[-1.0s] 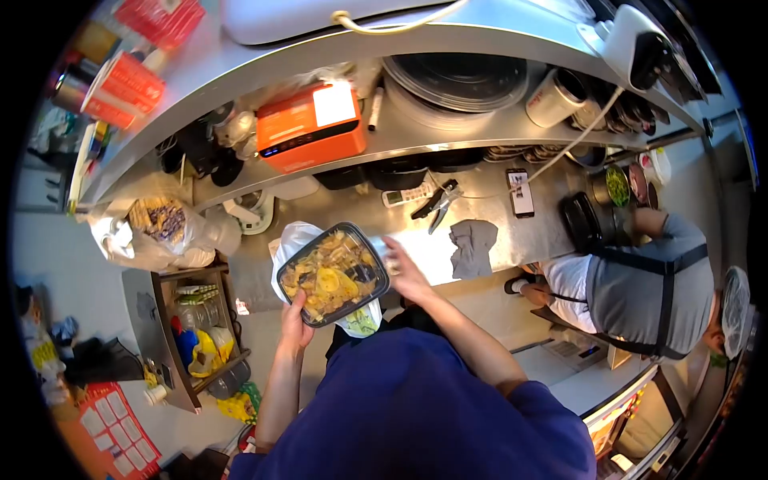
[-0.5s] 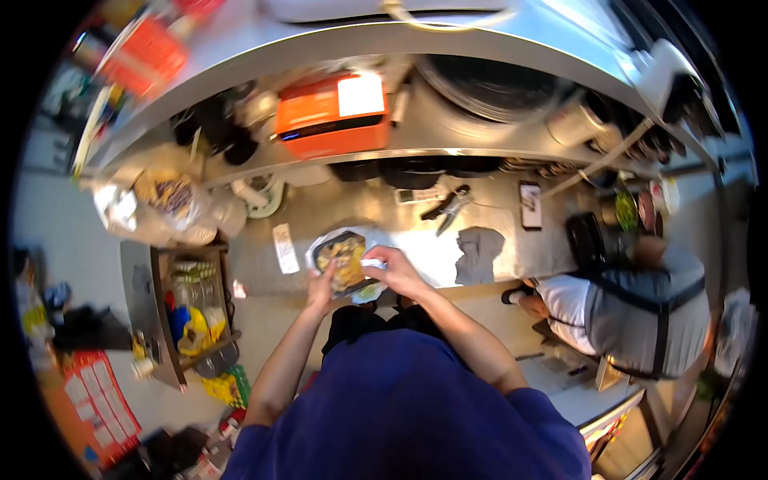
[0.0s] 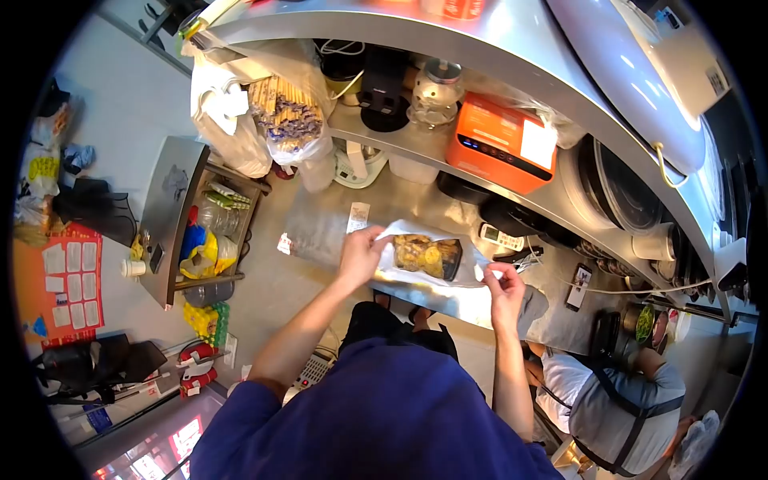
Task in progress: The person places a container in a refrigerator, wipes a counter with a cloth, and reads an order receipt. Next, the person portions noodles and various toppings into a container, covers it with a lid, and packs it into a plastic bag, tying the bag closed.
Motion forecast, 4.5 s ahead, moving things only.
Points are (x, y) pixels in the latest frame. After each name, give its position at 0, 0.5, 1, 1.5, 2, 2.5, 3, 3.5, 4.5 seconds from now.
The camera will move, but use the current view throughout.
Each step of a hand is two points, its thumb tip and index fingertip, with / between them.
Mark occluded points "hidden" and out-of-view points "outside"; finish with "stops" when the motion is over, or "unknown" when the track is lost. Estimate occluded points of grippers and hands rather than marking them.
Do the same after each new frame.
white plastic takeout bag: (428, 259) (426, 252) (416, 252) (422, 253) (422, 253) (422, 253) (408, 255) (422, 266) (422, 266)
white paper order receipt: (358, 220) (358, 220) (358, 220) (358, 220) (361, 213) (405, 297) (348, 219) (353, 214) (418, 291)
wrapped disposable chopsticks: hidden hidden hidden hidden (447, 200) (459, 266) (445, 264) (430, 261) (430, 261)
black plier stapler: (518, 258) (518, 258) (518, 258) (518, 258) (518, 258) (518, 258) (518, 258) (518, 258) (472, 309)
left hand: (389, 238)/(390, 233) (387, 277)/(391, 235) (392, 279)/(397, 225) (369, 254)/(369, 245) (355, 233)/(350, 230) (386, 300)/(394, 297) (340, 235)/(346, 240) (345, 243)/(350, 230) (415, 305)/(414, 296)
right hand: (484, 271)/(488, 267) (425, 291)/(437, 269) (414, 276)/(410, 265) (275, 116)/(259, 105) (458, 212)/(474, 201) (468, 265)/(474, 266) (400, 266)/(402, 256) (484, 292)/(493, 282) (462, 337)/(457, 306)

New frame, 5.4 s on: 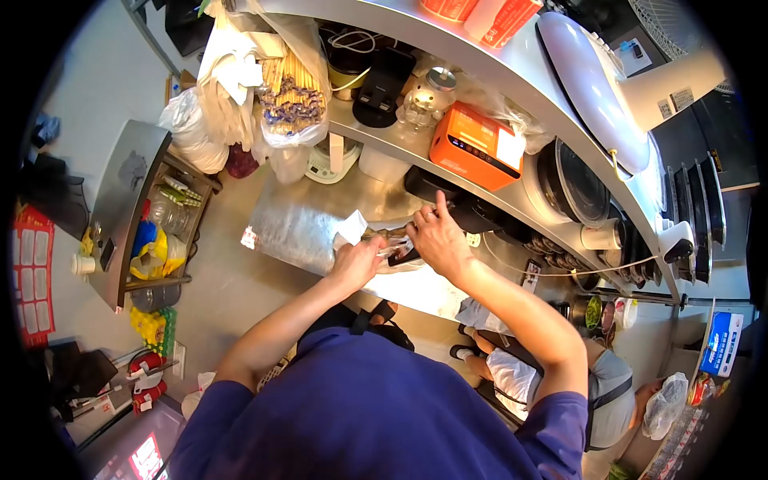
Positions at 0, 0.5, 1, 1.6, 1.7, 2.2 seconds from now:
white plastic takeout bag: (386, 250) (384, 248) (412, 245) (404, 250) (396, 248) (402, 246)
black plier stapler: (407, 252) (411, 249) (459, 269) (519, 276) stops
left hand: (377, 258)/(379, 246) (381, 267)/(386, 246) (353, 244)/(361, 232) (354, 228)/(362, 203) (355, 226)/(365, 202) (403, 261)/(404, 246)
right hand: (424, 240)/(421, 227) (414, 249)/(416, 236) (445, 281)/(464, 273) (446, 247)/(433, 241) (423, 241)/(413, 238) (397, 241)/(399, 245)

